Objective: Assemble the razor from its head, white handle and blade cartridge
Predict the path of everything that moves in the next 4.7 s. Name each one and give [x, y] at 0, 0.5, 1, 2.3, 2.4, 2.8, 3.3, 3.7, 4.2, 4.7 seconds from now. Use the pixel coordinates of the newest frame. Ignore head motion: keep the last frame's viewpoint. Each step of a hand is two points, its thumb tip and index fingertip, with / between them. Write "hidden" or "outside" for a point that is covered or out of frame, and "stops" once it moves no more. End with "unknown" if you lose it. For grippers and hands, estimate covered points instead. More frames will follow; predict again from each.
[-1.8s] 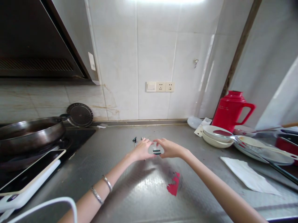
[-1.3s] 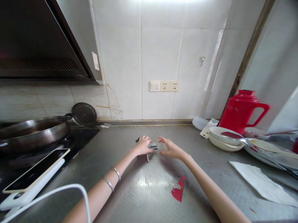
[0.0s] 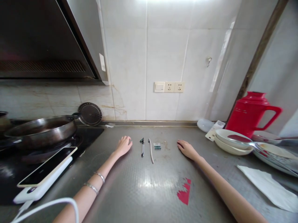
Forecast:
black and silver razor handle: [143, 149] [143, 149] [143, 149] [140, 141] [139, 141] [139, 141] [140, 141] [140, 135] [141, 131] [142, 133]
dark green razor blade head: [142, 140] [142, 140] [142, 140] [143, 133] [142, 134] [139, 136] [139, 138] [139, 140] [139, 143] [139, 143]
left hand: [131, 142]/[131, 142] [128, 144]/[127, 141] [128, 142]/[127, 140] [142, 136]/[142, 139] [141, 135]/[142, 139] [140, 135]/[140, 142] [141, 135]/[140, 142] [142, 131]/[144, 134] [146, 130]/[144, 130] [147, 132]/[144, 131]
right hand: [178, 145]/[176, 143] [179, 146]/[176, 143] [179, 146]/[176, 143] [179, 146]/[176, 143] [179, 146]/[177, 143] [179, 145]/[177, 143] [179, 145]/[177, 143] [179, 146]/[177, 143] [156, 148]/[159, 150] [151, 150]/[152, 150]

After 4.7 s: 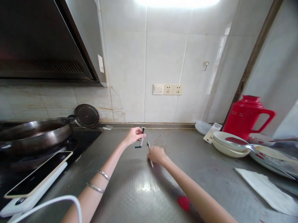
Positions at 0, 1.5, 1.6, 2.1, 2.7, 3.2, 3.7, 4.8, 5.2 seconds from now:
black and silver razor handle: [142, 137] [149, 135] stops
white toothbrush: [150, 154] [165, 128] [164, 129] [166, 127] stops
left hand: [146, 135]/[143, 134] [154, 137]/[150, 135] stops
right hand: [150, 154]/[151, 153] [171, 130]/[167, 128] stops

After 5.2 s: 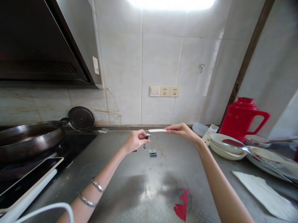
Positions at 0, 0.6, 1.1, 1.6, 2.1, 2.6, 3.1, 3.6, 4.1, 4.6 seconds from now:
black and silver razor handle: [146, 139] [144, 140] [141, 132] [141, 133] [143, 135] [144, 137] [144, 137] [142, 135] [141, 136] [143, 133]
white toothbrush: [163, 130] [163, 120] [157, 136] [157, 144] [157, 142] [153, 145] [150, 149] [151, 146] [164, 122] [161, 126]
left hand: [151, 141]/[147, 139] [148, 136]/[143, 136] [141, 131]/[144, 136] [143, 134]/[144, 139] [146, 135]/[146, 139] [149, 137]/[148, 140] [149, 137]/[149, 139] [148, 136]/[148, 137] [145, 131]/[146, 133] [148, 133]/[149, 137]
right hand: [168, 132]/[164, 130] [168, 126]/[164, 118] [158, 141]/[155, 134] [157, 151]/[156, 140] [155, 152]/[157, 141] [152, 152]/[155, 141] [149, 156]/[153, 145] [147, 156]/[152, 144] [167, 125]/[160, 132] [164, 124]/[171, 134]

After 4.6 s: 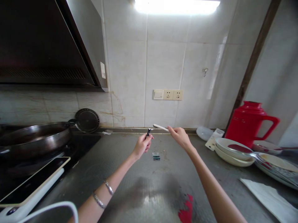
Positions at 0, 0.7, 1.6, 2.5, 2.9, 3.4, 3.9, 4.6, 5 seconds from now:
black and silver razor handle: [147, 136] [151, 138] [155, 143] [156, 144] [156, 143] [151, 144] [149, 144] [148, 139] [150, 140]
white toothbrush: [165, 129] [166, 134] [168, 133] [169, 134] [170, 134] [166, 134] [162, 138] [158, 143] [161, 146]
left hand: [152, 135]/[153, 139] [154, 137]/[155, 143] [156, 141]/[155, 149] [156, 141]/[154, 150] [158, 143]/[156, 152] [159, 142]/[150, 151] [158, 141]/[149, 150] [155, 138]/[149, 147] [157, 139]/[151, 148]
right hand: [168, 127]/[174, 137] [168, 130]/[174, 139] [169, 128]/[174, 138] [173, 128]/[178, 137] [173, 128]/[179, 137] [170, 127]/[179, 136] [167, 130]/[177, 138] [162, 146]/[158, 152] [162, 157]/[157, 162]

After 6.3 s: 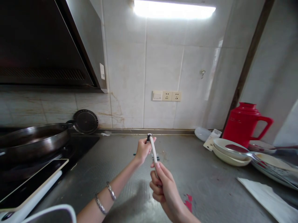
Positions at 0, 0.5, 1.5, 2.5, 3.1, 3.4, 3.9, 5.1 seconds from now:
black and silver razor handle: [148, 139] [146, 141] [149, 140] [149, 141] [149, 141] [149, 142] [148, 141] [146, 133]
white toothbrush: [155, 154] [165, 121] [157, 132] [156, 130] [158, 131] [155, 131] [159, 130] [163, 127]
left hand: [155, 138]/[149, 147] [151, 134]/[150, 138] [152, 135]/[152, 139] [153, 136]/[152, 140] [152, 136]/[152, 141] [153, 135]/[153, 141] [152, 135]/[152, 140] [150, 131]/[151, 135]
right hand: [158, 161]/[152, 167] [168, 124]/[167, 131] [160, 131]/[164, 138] [160, 130]/[164, 137] [160, 130]/[165, 137] [159, 130]/[164, 137] [161, 130]/[165, 137] [167, 128]/[168, 133]

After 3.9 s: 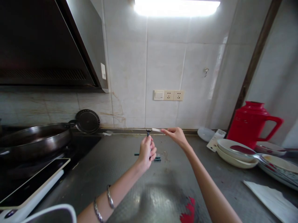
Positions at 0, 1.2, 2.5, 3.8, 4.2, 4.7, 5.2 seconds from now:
black and silver razor handle: [149, 141] [146, 133] [150, 134] [143, 133] [143, 133] [144, 134] [147, 137]
white toothbrush: [160, 130] [164, 127] [158, 141] [154, 168] [152, 170] stops
left hand: [152, 135]/[153, 141] [151, 132]/[151, 136] [154, 137]/[153, 139] [147, 130]/[149, 134] [147, 131]/[149, 134] [148, 132]/[150, 136] [150, 135]/[152, 139]
right hand: [162, 130]/[167, 137] [169, 128]/[170, 134] [159, 146]/[158, 154] [154, 164]/[155, 167] [152, 164]/[153, 167] [157, 153]/[158, 155] [158, 157]/[157, 157]

